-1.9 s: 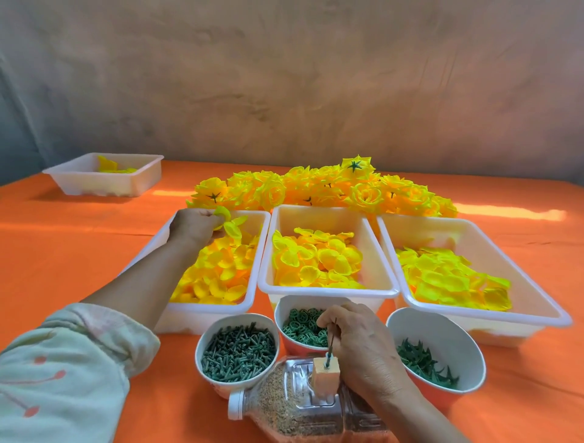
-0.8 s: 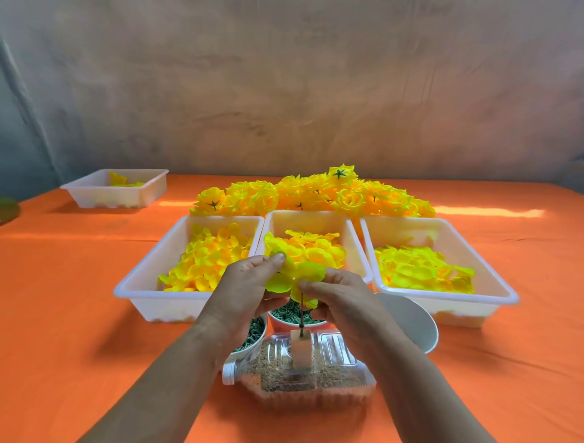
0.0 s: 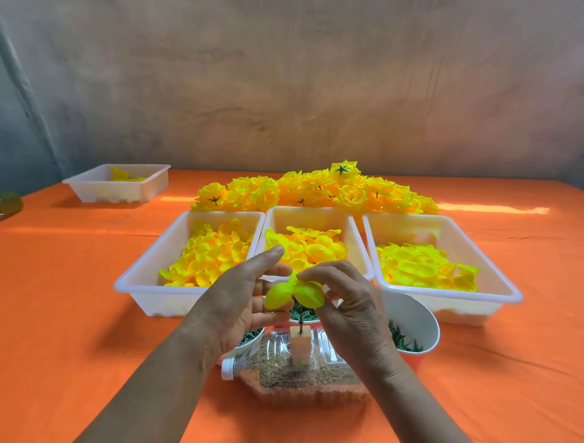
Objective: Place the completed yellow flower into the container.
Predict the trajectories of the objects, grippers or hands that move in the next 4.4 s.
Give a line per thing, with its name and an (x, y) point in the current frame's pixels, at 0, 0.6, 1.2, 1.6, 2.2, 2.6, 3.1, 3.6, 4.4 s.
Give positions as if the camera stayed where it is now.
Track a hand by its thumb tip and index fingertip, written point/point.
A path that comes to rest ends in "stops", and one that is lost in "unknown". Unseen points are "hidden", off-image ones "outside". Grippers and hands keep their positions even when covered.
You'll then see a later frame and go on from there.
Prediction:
small yellow petal layer: (295, 291) (301, 290) (307, 283) (305, 290) (308, 289) (309, 292) (310, 292) (310, 297) (308, 331)
left hand: (286, 250)/(297, 272) (295, 287)/(289, 263) (295, 278)/(290, 254) (293, 284)/(291, 260) (300, 282)/(298, 257) (293, 287)/(301, 276) (300, 285)/(302, 267) (298, 294)/(304, 276) (306, 319)/(311, 303)
right hand: (299, 287)/(297, 276) (329, 278)/(323, 267) (296, 270)/(315, 252) (305, 280)/(318, 257) (307, 282)/(319, 260) (305, 284)/(316, 263) (305, 283)/(314, 261) (304, 289)/(313, 267) (306, 308)/(303, 306)

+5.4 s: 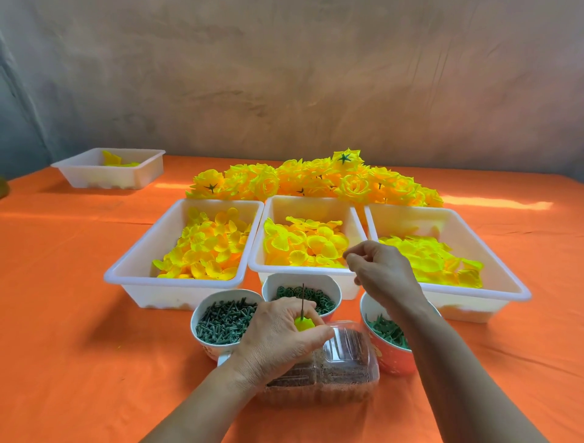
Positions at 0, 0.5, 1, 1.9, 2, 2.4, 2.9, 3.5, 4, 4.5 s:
small green plastic ring: hidden hidden hidden hidden hidden hidden hidden hidden (314, 276) (301, 278)
left hand: (333, 330)/(327, 326) (332, 327)/(324, 325) (332, 326)/(323, 328) (335, 323)/(326, 319) (335, 322)/(325, 316) (332, 321)/(318, 318) (332, 321)/(320, 322) (331, 323)/(321, 312) (330, 321)/(316, 296) (325, 322)/(310, 310)
right hand: (349, 257)/(340, 258) (322, 281)/(319, 284) (322, 290)/(319, 291) (319, 285)/(317, 287) (317, 286)/(314, 287) (318, 288)/(317, 292) (324, 294)/(318, 291) (311, 296)/(308, 284) (310, 284)/(309, 275) (297, 289)/(293, 266)

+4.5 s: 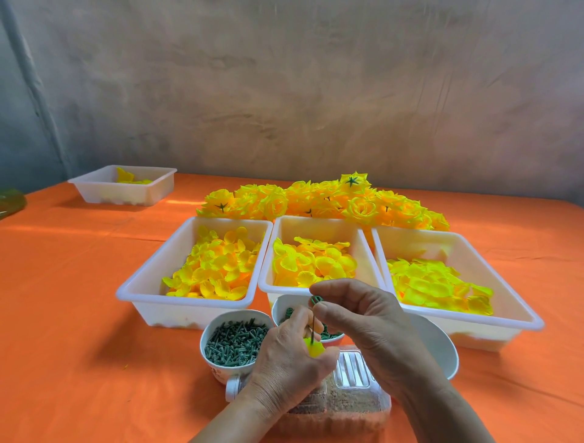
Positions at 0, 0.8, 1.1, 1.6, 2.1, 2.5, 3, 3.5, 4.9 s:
small yellow petal layer: (314, 347) (309, 347) (309, 347) (310, 350) (311, 355) (312, 360) (313, 365) (315, 366) (317, 347)
small green plastic ring: (316, 301) (311, 336) (309, 335) (311, 339) (314, 343) (315, 346) stops
left hand: (337, 347)/(321, 333) (334, 342)/(317, 326) (339, 341)/(318, 322) (344, 344)/(314, 329) (346, 352)/(319, 326) (306, 338)/(313, 322) (319, 345)/(312, 343) (317, 350)/(312, 348) (335, 344)/(322, 345)
right hand: (313, 312)/(308, 290) (309, 348)/(300, 328) (309, 342)/(299, 323) (306, 340)/(301, 331) (306, 347)/(298, 338) (327, 339)/(316, 337) (319, 344)/(319, 350) (318, 343)/(318, 351) (303, 260)/(300, 243)

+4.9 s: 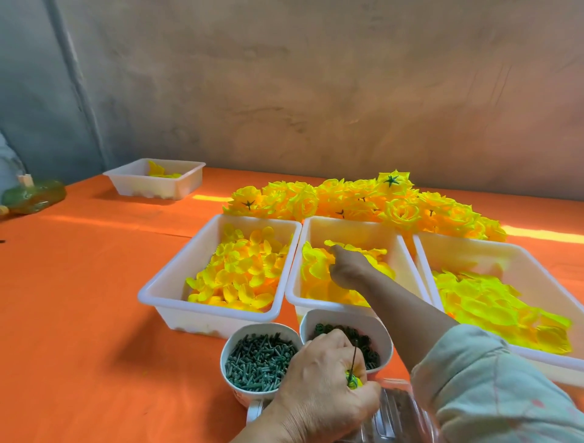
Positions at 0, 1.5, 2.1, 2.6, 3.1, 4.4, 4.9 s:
small yellow petal layer: (353, 382) (349, 380) (349, 378) (350, 382) hidden (353, 390) (364, 434)
yellow four-lobed petal layer: (336, 247) (356, 311) (348, 322) (348, 334) (340, 345) (351, 346) (349, 345)
left hand: (376, 381)/(359, 378) (385, 387)/(356, 390) (375, 375)/(348, 384) (371, 370)/(342, 384) (386, 397)/(367, 356) (387, 409)/(388, 362) (342, 322)/(342, 334)
right hand: (334, 267)/(331, 248) (375, 335)/(356, 333) (359, 346)/(347, 354) (366, 350)/(348, 352) (385, 348)/(363, 319) (356, 352)/(351, 341) (356, 360)/(349, 342)

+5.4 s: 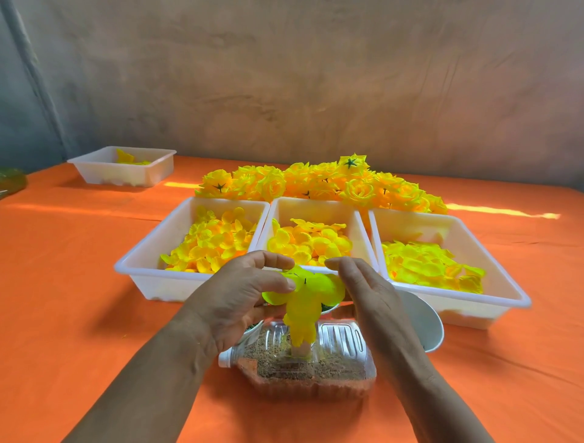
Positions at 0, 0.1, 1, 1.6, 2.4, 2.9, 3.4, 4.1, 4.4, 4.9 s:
yellow four-lobed petal layer: (305, 290) (305, 293) (302, 325) (301, 331) stops
yellow four-lobed petal layer: hidden hidden hidden hidden hidden hidden (312, 220) (316, 203) (318, 210) (311, 220)
left hand: (293, 286)/(297, 266) (295, 286)/(299, 264) (296, 313)/(298, 307) (311, 307)/(316, 278) (283, 230)/(292, 240) (267, 240)/(265, 226) (268, 232)/(269, 216) (271, 233)/(267, 218) (279, 203)/(277, 211) (309, 222)/(307, 206)
right hand: (342, 261)/(321, 264) (335, 262)/(318, 269) (316, 314)/(308, 313) (341, 277)/(339, 286) (331, 253)/(325, 256) (340, 229)/(335, 236) (313, 224)/(309, 213) (323, 197)/(322, 197) (328, 206)/(328, 203) (323, 206)/(320, 206)

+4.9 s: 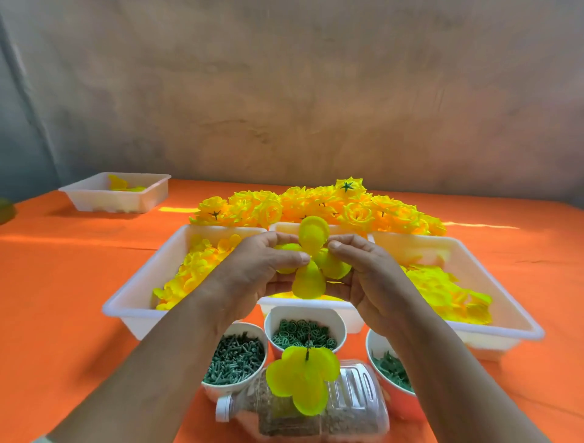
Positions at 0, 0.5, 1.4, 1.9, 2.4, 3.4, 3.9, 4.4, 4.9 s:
yellow four-lobed petal layer: (312, 258) (311, 290) (309, 319) (309, 324) (309, 326) (309, 327) (308, 329) (309, 332) (307, 354)
left hand: (310, 260)/(307, 241) (311, 292)/(304, 263) (302, 319)/(299, 287) (307, 325)/(301, 293) (305, 323)/(304, 291) (309, 332)/(305, 291) (303, 334)/(309, 294) (302, 332)/(308, 301) (308, 357)/(312, 322)
right hand: (324, 243)/(322, 244) (311, 280)/(312, 270) (308, 313)/(310, 308) (308, 318)/(306, 314) (309, 318)/(302, 312) (315, 326)/(303, 314) (313, 327)/(300, 311) (311, 327)/(303, 313) (315, 343)/(323, 329)

